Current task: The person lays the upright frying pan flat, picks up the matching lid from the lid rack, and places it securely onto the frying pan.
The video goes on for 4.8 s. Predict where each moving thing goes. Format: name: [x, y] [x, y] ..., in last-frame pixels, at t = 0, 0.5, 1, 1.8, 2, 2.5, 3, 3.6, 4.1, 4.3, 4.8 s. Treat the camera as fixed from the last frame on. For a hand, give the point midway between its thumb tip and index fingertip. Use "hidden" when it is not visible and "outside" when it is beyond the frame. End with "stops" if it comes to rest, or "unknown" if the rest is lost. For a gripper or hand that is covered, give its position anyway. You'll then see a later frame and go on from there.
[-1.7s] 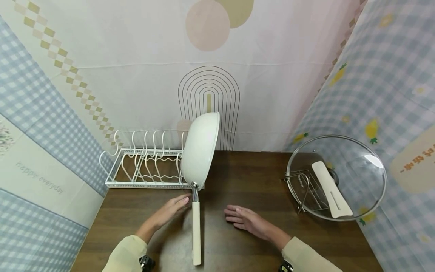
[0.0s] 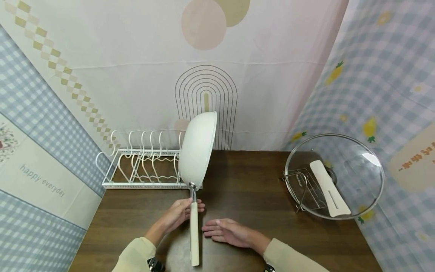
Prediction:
right hand: [212, 222] [208, 226] [204, 229] [200, 236] [198, 237] [195, 238] [192, 238] [190, 239] stops

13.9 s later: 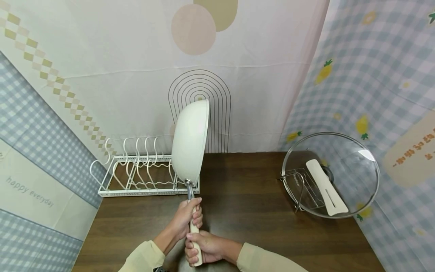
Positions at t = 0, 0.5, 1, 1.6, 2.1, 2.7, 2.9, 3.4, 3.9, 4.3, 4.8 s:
cream frying pan with dark interior: [190, 147] [189, 145] [187, 142] [186, 138] [186, 133] [187, 127] [188, 124] [191, 119] [199, 114] [202, 112] [205, 111]
left hand: [201, 204] [200, 202] [200, 201] [199, 199] [200, 196] [201, 193] [201, 191] [204, 188] [210, 187] [215, 187] [219, 187]
right hand: [192, 241] [191, 239] [191, 239] [190, 237] [191, 234] [192, 231] [192, 229] [195, 226] [201, 226] [206, 226] [211, 227]

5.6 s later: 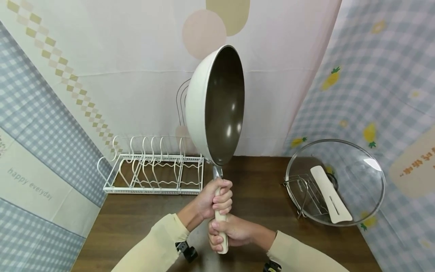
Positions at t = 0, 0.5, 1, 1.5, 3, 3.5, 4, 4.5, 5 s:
cream frying pan with dark interior: [216, 112] [220, 112] [223, 116] [229, 120] [234, 134] stops
left hand: [225, 189] [228, 188] [230, 188] stops
right hand: [217, 230] [220, 229] [224, 230] [225, 233] [226, 233] [225, 231] [225, 233] [229, 239] [242, 240]

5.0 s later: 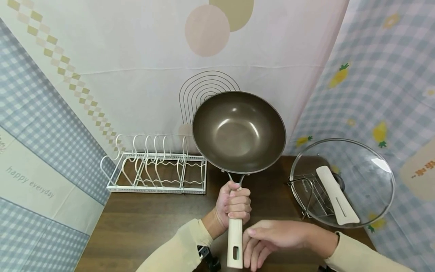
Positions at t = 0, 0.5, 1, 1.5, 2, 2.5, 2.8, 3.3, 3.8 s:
right hand: [246, 242] [256, 232] [264, 208] [272, 187] [279, 169] [290, 145] [300, 134] [302, 124] [292, 122]

